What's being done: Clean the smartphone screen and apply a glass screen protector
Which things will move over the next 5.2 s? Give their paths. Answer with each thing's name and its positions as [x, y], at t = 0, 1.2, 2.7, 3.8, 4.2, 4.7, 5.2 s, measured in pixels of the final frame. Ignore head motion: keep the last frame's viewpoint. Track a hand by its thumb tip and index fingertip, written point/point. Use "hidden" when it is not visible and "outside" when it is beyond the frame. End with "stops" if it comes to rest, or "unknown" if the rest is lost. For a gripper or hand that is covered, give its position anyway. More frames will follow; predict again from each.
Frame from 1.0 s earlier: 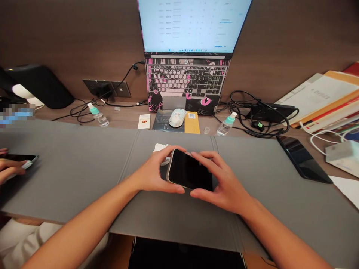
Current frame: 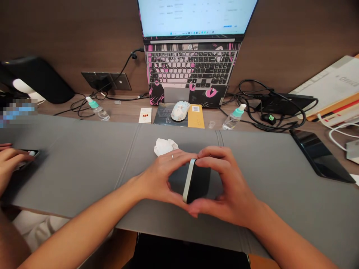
smartphone with pale green edges: [196, 181] [199, 190] [199, 194] [199, 193] [195, 193] [194, 188] [197, 189]
left hand: [197, 217]/[207, 158] [201, 226]/[214, 167] [202, 226]/[212, 173] [202, 230]/[211, 174] [200, 228]/[210, 172] [197, 224]/[209, 169] [196, 221]/[211, 167]
right hand: [188, 213]/[197, 163] [190, 231]/[201, 171] [189, 233]/[209, 178] [222, 260]/[211, 178] [212, 254]/[204, 176] [190, 229]/[200, 175] [193, 213]/[203, 176]

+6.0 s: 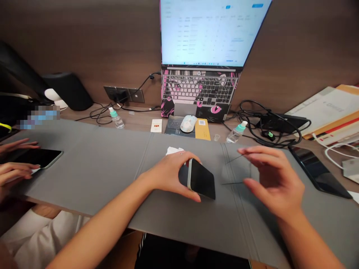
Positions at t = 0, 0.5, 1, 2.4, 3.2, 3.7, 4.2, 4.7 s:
smartphone with pale green edges: [201, 179] [197, 180] [205, 190] [205, 194] stops
clear glass screen protector: [240, 169] [257, 177] [254, 181] [256, 186] [259, 186] stops
white cleaning wipe: [174, 151] [174, 151] [174, 151] [196, 177] [212, 196] [197, 187] [212, 179] [217, 198]
left hand: [199, 202]/[199, 166] [190, 191]/[183, 167] [193, 207]/[187, 179] [194, 179]/[196, 168] [211, 183]/[204, 183] [190, 158]/[193, 159] [209, 176]/[208, 173] [190, 152]/[204, 158]
right hand: [242, 178]/[253, 159] [284, 185]/[295, 167] [278, 201]/[284, 177] [278, 204]/[271, 189] [214, 186]/[222, 199] [203, 194]/[203, 187] [221, 183]/[216, 170] [244, 209]/[228, 215]

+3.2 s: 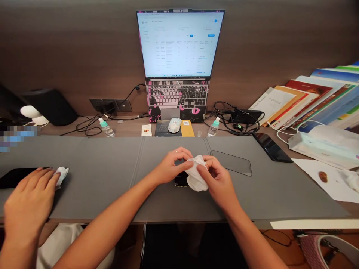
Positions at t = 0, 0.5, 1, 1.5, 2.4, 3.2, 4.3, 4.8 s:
white cleaning wipe: [197, 173] [185, 168] [196, 162] [201, 173] [219, 155] [203, 173] [207, 171] [178, 169]
left hand: [195, 163]/[191, 167] [177, 146]/[180, 149] [193, 158]/[194, 159] [177, 143]/[188, 147] [184, 155]/[189, 144] [175, 147]/[180, 157] [175, 147]/[180, 156] [173, 145]/[178, 155]
right hand: [197, 165]/[205, 175] [190, 172]/[190, 169] [202, 161]/[198, 156] [219, 177]/[210, 184] [226, 161]/[224, 160] [193, 210]/[197, 170] [190, 195]/[200, 166] [168, 194]/[171, 171]

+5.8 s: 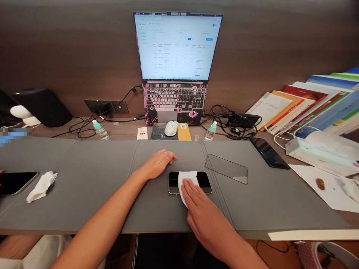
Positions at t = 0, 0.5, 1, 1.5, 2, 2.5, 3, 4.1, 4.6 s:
white cleaning wipe: [187, 183] [207, 183] [197, 180] [204, 182] [202, 180] [191, 179] [182, 178] [210, 175] [178, 179]
left hand: [171, 151]/[176, 161] [171, 152]/[175, 163] [173, 154]/[173, 164] [176, 159]/[177, 164] [175, 154]/[179, 162] [171, 153]/[174, 162] [172, 153]/[175, 162] [170, 151]/[174, 159] [170, 150]/[175, 158]
right hand: [194, 210]/[178, 187] [225, 206]/[204, 187] [211, 203]/[186, 183] [221, 204]/[196, 186] [218, 200]/[195, 190] [210, 197]/[186, 189] [198, 196]/[178, 190] [220, 194]/[205, 177] [194, 200]/[171, 187]

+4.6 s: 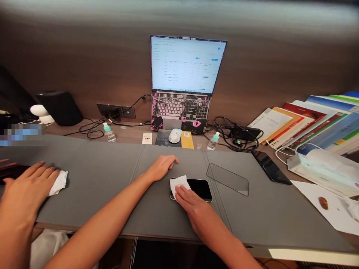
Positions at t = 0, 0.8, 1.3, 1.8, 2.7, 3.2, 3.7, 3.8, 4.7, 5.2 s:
white cleaning wipe: [179, 185] [170, 196] [207, 193] [184, 185] [174, 176] [194, 175] [207, 188] [205, 183] [180, 177] [207, 188]
left hand: [173, 156]/[177, 165] [173, 154]/[177, 162] [173, 152]/[178, 153] [173, 152]/[178, 155] [169, 150]/[174, 148] [166, 147]/[172, 150] [169, 150]/[175, 155] [171, 151]/[176, 157] [170, 151]/[175, 159] [179, 205]/[186, 178]
right hand: [195, 208]/[173, 193] [187, 214]/[164, 199] [218, 219]/[203, 197] [191, 208]/[174, 191] [162, 193]/[167, 178] [180, 198]/[187, 178] [191, 215]/[197, 191] [188, 209]/[196, 187] [166, 208]/[173, 182] [197, 214]/[198, 189]

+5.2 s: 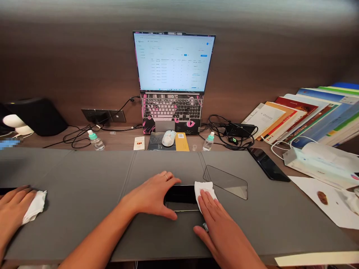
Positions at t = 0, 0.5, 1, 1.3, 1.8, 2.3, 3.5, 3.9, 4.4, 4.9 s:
white cleaning wipe: [205, 193] [186, 182] [171, 189] [170, 219] [174, 187] [205, 191] [205, 187] [199, 190] [173, 181] [170, 160]
left hand: [175, 217]/[182, 184] [167, 213]/[174, 188] [154, 202]/[168, 183] [162, 185]/[171, 174] [165, 169]/[170, 165] [169, 170]/[175, 160] [169, 170]/[177, 164] [168, 168]/[174, 154] [182, 190]/[184, 175] [160, 164]/[161, 156]
right hand: [195, 223]/[195, 195] [171, 221]/[177, 189] [173, 216]/[162, 196] [195, 247]/[165, 233] [166, 219]/[163, 194] [218, 220]/[199, 198] [218, 207]/[199, 193] [218, 215]/[191, 195] [190, 190]/[168, 181] [226, 189]/[229, 164]

